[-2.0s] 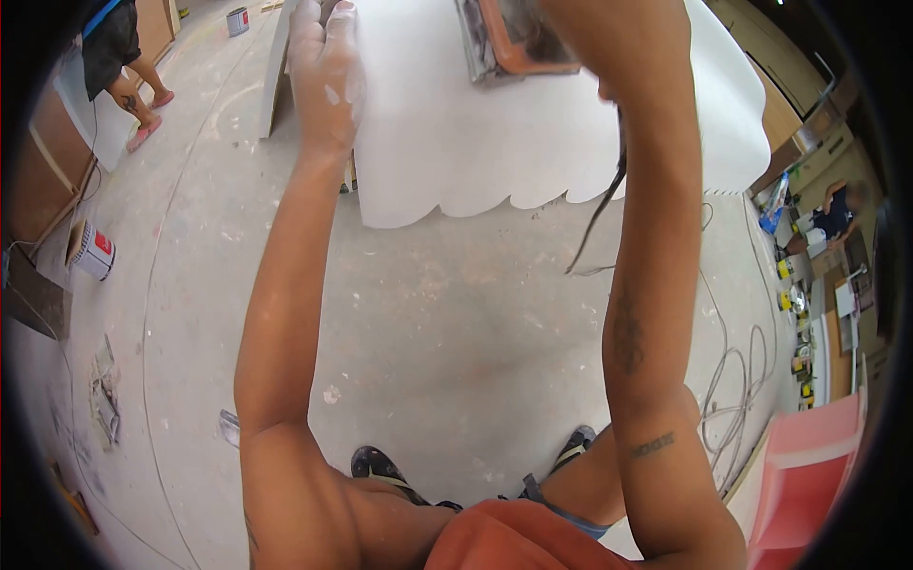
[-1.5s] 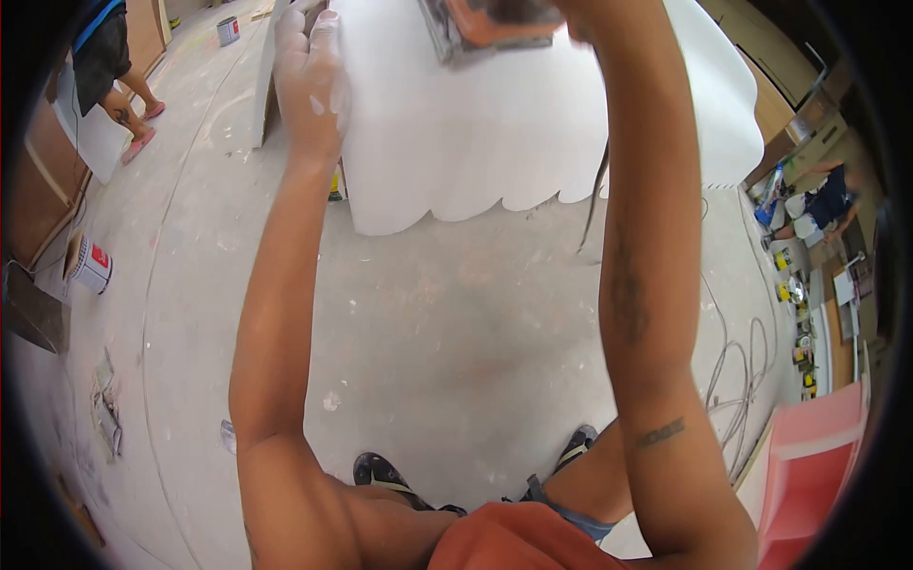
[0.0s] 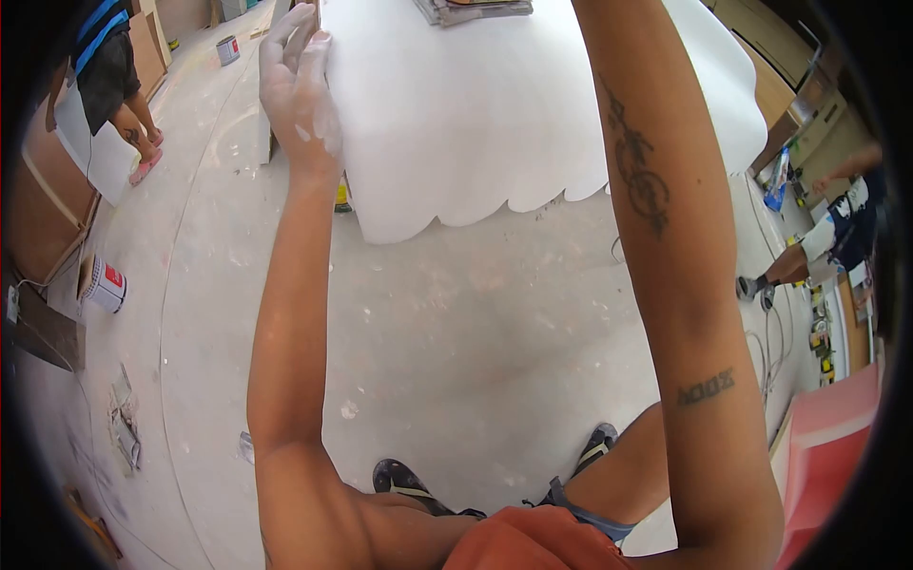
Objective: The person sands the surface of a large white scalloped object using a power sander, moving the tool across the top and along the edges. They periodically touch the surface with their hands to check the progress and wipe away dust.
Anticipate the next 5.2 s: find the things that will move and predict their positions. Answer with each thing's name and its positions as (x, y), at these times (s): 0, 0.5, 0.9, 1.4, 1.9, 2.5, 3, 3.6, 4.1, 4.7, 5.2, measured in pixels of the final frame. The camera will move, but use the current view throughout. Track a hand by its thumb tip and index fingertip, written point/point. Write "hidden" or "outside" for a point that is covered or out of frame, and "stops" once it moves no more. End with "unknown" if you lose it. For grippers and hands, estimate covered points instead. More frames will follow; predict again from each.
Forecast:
orange and gray power sander: hidden (493, 34) (541, 43) (577, 74) (573, 44) (586, 95) (604, 69) (619, 45) (628, 68) (627, 88) (639, 116)

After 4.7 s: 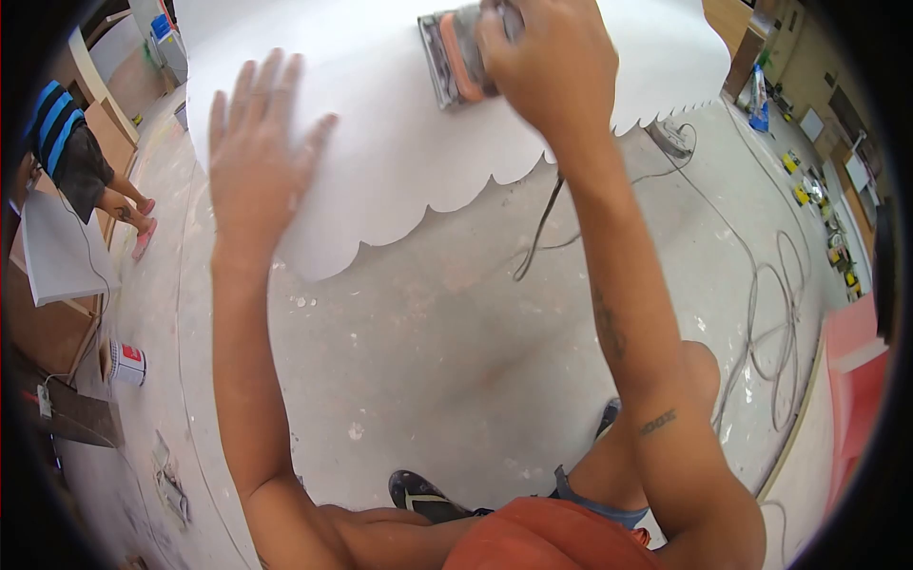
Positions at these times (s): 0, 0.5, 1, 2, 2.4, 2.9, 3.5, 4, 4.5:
orange and gray power sander: (471, 54) (501, 78) (493, 27) (520, 91) (513, 113) (546, 40) (543, 60) (413, 77) (257, 199)
left hand: (321, 115)/(297, 56) (392, 125)/(372, 52) (343, 103)/(328, 43) (319, 105)/(310, 58) (351, 109)/(352, 49) (434, 135)/(448, 75) (356, 120)/(350, 58) (518, 192)/(460, 102) (380, 220)/(276, 205)
right hand: (493, 22)/(497, 7) (525, 65)/(525, 48) outside (533, 103)/(537, 102) (519, 146)/(521, 143) (574, 7)/(581, 1) (569, 38)/(574, 29) (439, 48)/(435, 37) (265, 244)/(235, 223)

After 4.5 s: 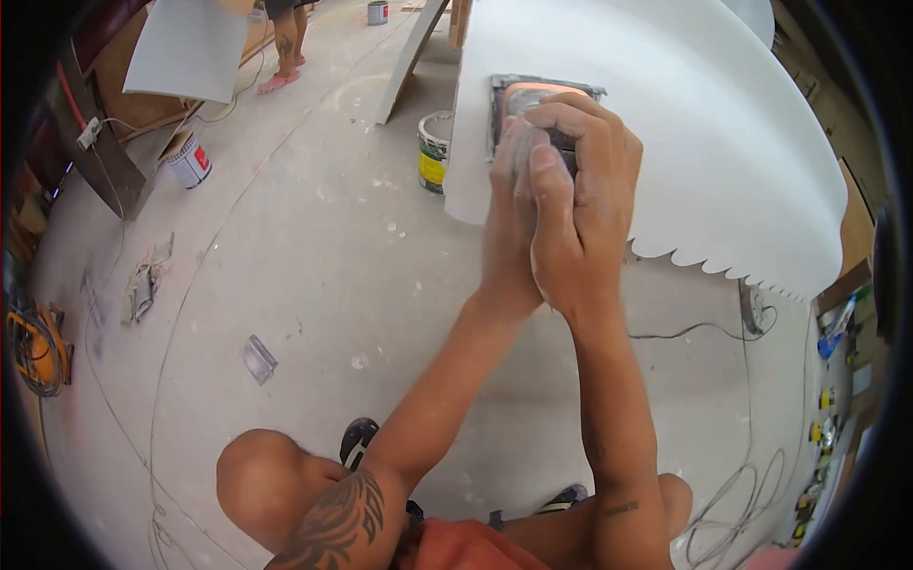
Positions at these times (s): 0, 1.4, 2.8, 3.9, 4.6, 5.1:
orange and gray power sander: (545, 120) (492, 25) (510, 16) (486, 159) (502, 153) (522, 135)
left hand: (589, 209)/(548, 136) outside outside (491, 182)/(445, 148) (505, 184)/(478, 145) (524, 152)/(498, 101)
right hand: (555, 155)/(541, 121) (713, 147)/(720, 123) (732, 219)/(757, 209) (736, 227)/(756, 214) stops

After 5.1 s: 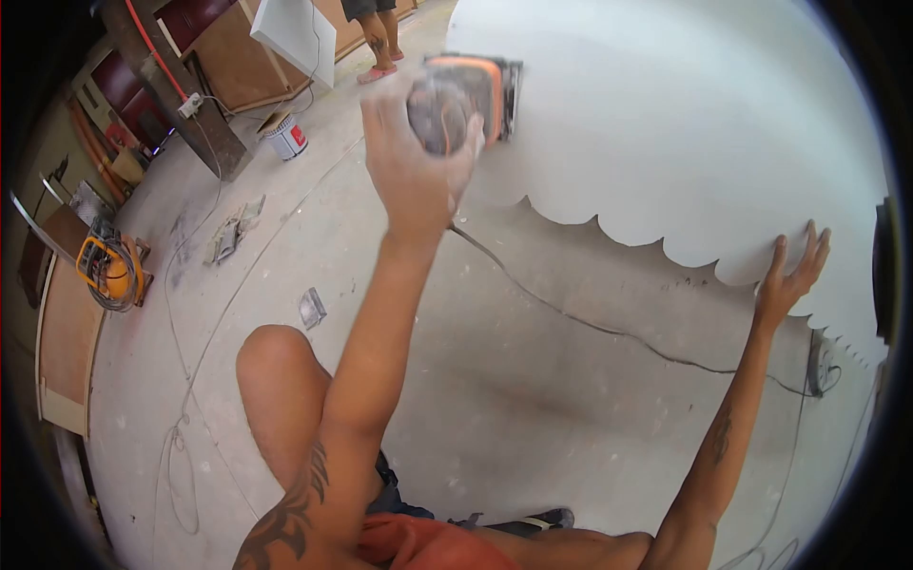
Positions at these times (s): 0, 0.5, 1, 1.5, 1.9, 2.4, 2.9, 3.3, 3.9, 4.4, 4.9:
orange and gray power sander: (459, 103) outside (445, 29) (457, 8) (450, 7) (468, 107) outside (478, 49) (445, 67) (422, 80) (478, 6)
left hand: (473, 119)/(421, 76) outside (451, 14)/outside outside outside (482, 114)/(429, 74) outside (435, 25)/(465, 3) (412, 63)/(421, 28) (384, 79)/(384, 55) outside
right hand: (785, 235)/(811, 220) (807, 224)/(824, 211) (807, 227)/(824, 213) (807, 226)/(822, 213) (807, 228)/(824, 214) (804, 224)/(821, 213) (806, 218)/(824, 210) (809, 219)/(832, 208) (835, 272)/(847, 250) (833, 267)/(842, 246) (830, 247)/(844, 228)

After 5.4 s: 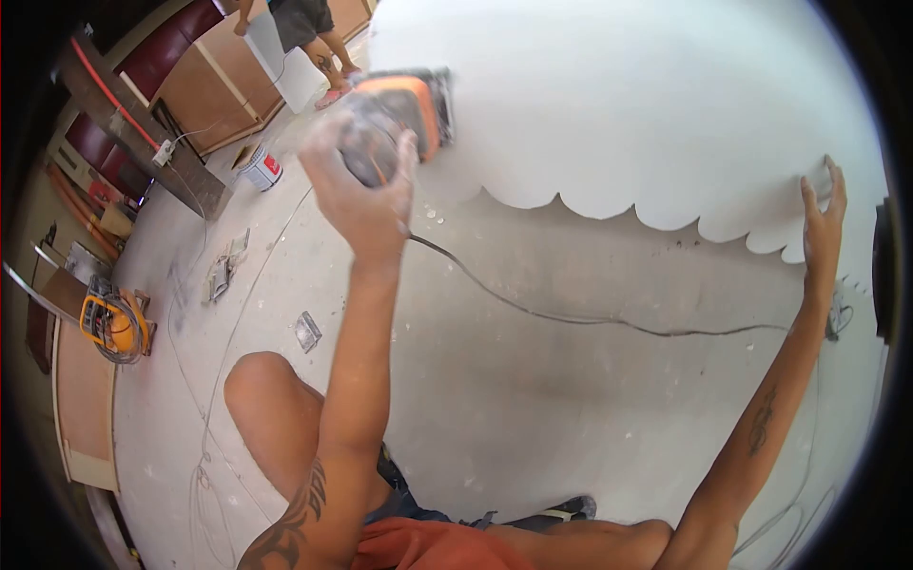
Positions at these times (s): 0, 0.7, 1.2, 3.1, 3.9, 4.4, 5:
orange and gray power sander: (392, 123) (403, 167) (388, 139) (417, 8) (464, 95) (457, 103) (438, 115)
left hand: (410, 138)/(353, 115) (422, 183)/(368, 166) (412, 156)/(357, 133) outside (492, 116)/(453, 71) (496, 149)/(467, 93) (489, 159)/(428, 91)

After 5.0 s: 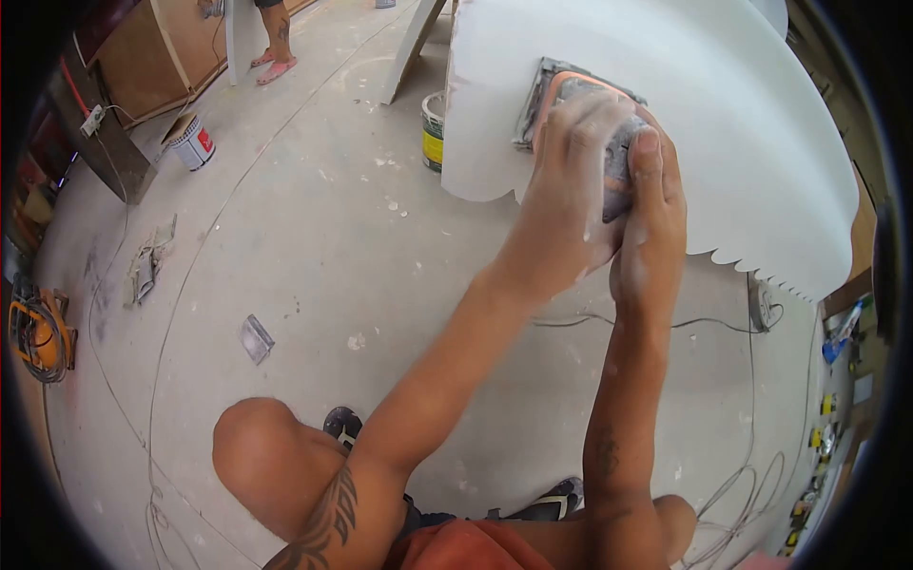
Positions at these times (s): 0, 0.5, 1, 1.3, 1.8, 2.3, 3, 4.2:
orange and gray power sander: (592, 131) (545, 153) (564, 165) (596, 144) (596, 167) (679, 111) (636, 140) (553, 175)
left hand: (632, 190)/(628, 117) (555, 196)/(528, 139) (569, 240)/(539, 158) (585, 212)/(573, 114) (568, 252)/(582, 165) (531, 162)/(532, 98) (514, 16)/outside (520, 21)/outside
right hand: (647, 141)/(625, 120) (547, 179)/(562, 147) (576, 197)/(586, 165) (629, 155)/(639, 127) (606, 203)/(637, 165) (677, 109)/(735, 100) (609, 160)/(674, 128) (520, 228)/(549, 182)

